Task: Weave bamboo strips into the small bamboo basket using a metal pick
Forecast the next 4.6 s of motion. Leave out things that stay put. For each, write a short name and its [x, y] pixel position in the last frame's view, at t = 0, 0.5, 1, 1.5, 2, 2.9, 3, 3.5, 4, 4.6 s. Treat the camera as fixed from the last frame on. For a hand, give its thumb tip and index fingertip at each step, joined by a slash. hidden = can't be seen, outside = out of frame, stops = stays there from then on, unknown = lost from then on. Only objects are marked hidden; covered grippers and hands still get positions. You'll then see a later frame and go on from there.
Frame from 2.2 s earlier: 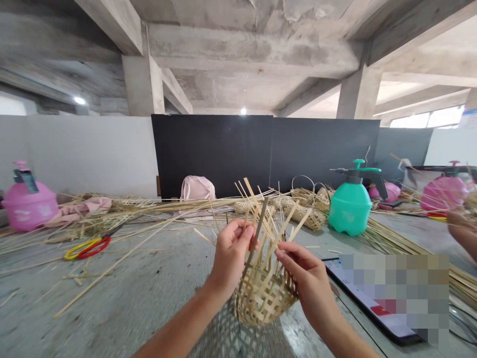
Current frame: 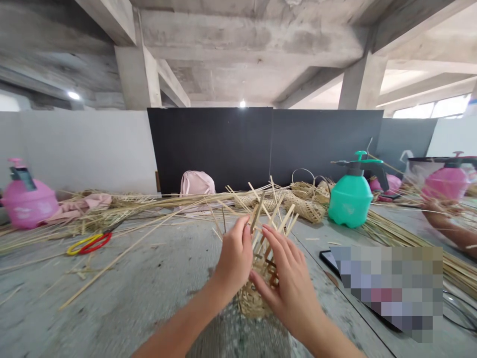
small woven bamboo basket: [258, 276] [259, 273] [257, 274] [261, 270] [265, 270] [264, 279] [264, 279] [272, 280] stops
left hand: [250, 228]/[258, 219] [238, 230]/[246, 233] unknown
right hand: [256, 270]/[261, 232] [262, 262]/[258, 239] [269, 270]/[264, 249] [282, 262]/[271, 240] [285, 256]/[275, 234] [270, 253]/[271, 231] [270, 254]/[271, 232] [275, 238]/[280, 242] [280, 237]/[284, 240] [282, 233]/[283, 240]

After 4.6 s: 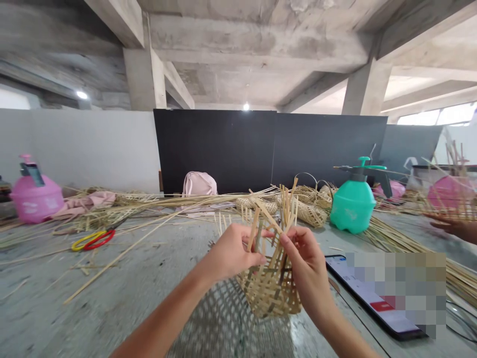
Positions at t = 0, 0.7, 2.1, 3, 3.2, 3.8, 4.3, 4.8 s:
small woven bamboo basket: [271, 279] [273, 275] [272, 277] [272, 274] [271, 273] [264, 280] stops
left hand: [267, 262]/[264, 266] [267, 248]/[266, 261] [261, 230]/[264, 238] [264, 233]/[267, 231] [257, 225]/[259, 240] [253, 221]/[252, 230] [256, 222]/[255, 236] [246, 236]/[243, 246]
right hand: [284, 235]/[285, 242] [286, 235]/[289, 242] [291, 235]/[293, 242] [280, 237]/[286, 247] [279, 238]/[282, 245] [279, 242]/[276, 229] [264, 254]/[262, 236] [269, 248]/[268, 237]

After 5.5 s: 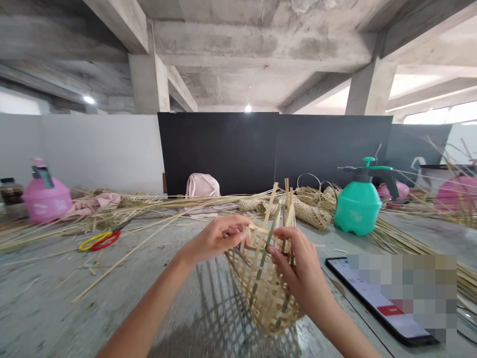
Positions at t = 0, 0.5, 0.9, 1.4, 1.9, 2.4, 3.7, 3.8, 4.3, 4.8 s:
small woven bamboo basket: [268, 283] [269, 284] [263, 280] [258, 276] [258, 272] [271, 273] [257, 276] [258, 277] [260, 276] [258, 271]
thin metal pick: [241, 256] [242, 257] [240, 253] [233, 250] [240, 253] [253, 253] [212, 284] [212, 286] [213, 286] [216, 283]
left hand: [247, 236]/[255, 232] [250, 236]/[250, 225] [246, 229]/[246, 219] [237, 229]/[243, 221] [244, 237]/[254, 240] [256, 238]/[261, 222] [227, 269]/[232, 260] stops
right hand: [274, 247]/[273, 238] [273, 249]/[271, 244] [270, 252]/[267, 232] [259, 252]/[259, 238] [261, 260]/[259, 235] [256, 262]/[258, 233] [262, 266]/[265, 240] [264, 266]/[265, 242] [271, 255]/[279, 227] [271, 252]/[274, 235]

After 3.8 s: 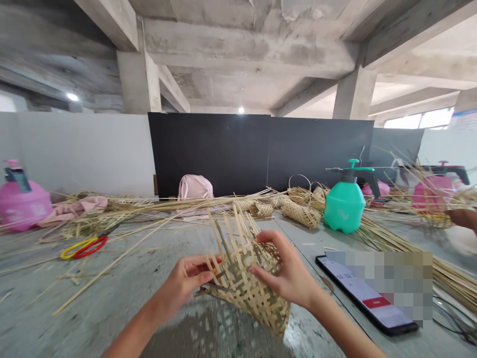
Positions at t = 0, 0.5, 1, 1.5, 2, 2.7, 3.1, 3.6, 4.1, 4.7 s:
thin metal pick: [204, 290] [205, 290] [209, 287] [212, 284] [215, 281] [223, 281] [231, 286] [229, 288] [224, 290] hidden
left hand: [219, 274]/[225, 263] [217, 274]/[224, 263] [219, 274]/[225, 262] [219, 275]/[224, 262] [218, 271]/[221, 259] [220, 268]/[220, 277] [224, 271]/[222, 282] [223, 272]/[219, 284] [225, 269]/[223, 283] [226, 275]/[227, 283]
right hand: [257, 267]/[258, 243] [264, 256]/[271, 228] [264, 253]/[266, 236] [265, 251]/[262, 246] [267, 252]/[260, 244] [269, 254]/[258, 237] [260, 260]/[248, 248] [257, 258]/[249, 256] [248, 265]/[239, 259] [258, 262]/[251, 246]

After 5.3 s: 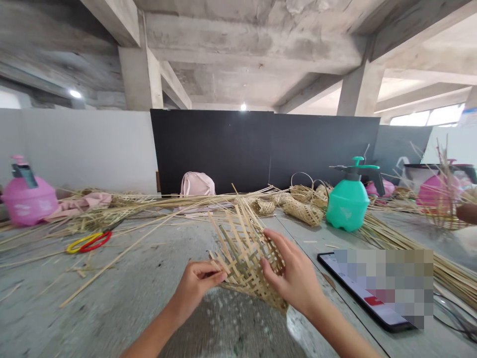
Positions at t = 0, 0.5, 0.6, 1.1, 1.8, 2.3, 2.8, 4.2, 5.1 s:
left hand: [230, 274]/[230, 284] [244, 287]/[245, 300] [244, 289]/[246, 298] [244, 294]/[250, 297] [244, 289]/[248, 300] [245, 295]/[251, 303] [244, 289]/[246, 299] [243, 286]/[243, 289] [246, 289]/[245, 296]
right hand: [266, 259]/[265, 233] [271, 257]/[267, 252] [272, 257]/[268, 253] [269, 259]/[264, 256] [269, 258]/[264, 258] [265, 256]/[255, 238] [267, 254]/[258, 238] [268, 273]/[259, 245] [267, 283]/[258, 242]

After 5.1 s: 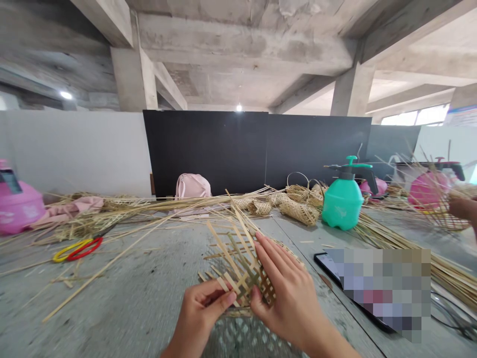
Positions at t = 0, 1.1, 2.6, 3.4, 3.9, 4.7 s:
left hand: [240, 296]/[240, 303] [241, 295]/[240, 301] [239, 291]/[232, 302] [242, 294]/[241, 298] [238, 292]/[236, 296] [233, 287]/[228, 291]
right hand: [263, 288]/[252, 245] [257, 289]/[253, 245] [256, 292]/[251, 246] [251, 289]/[251, 244] [250, 284]/[250, 244] [245, 293]/[238, 271]

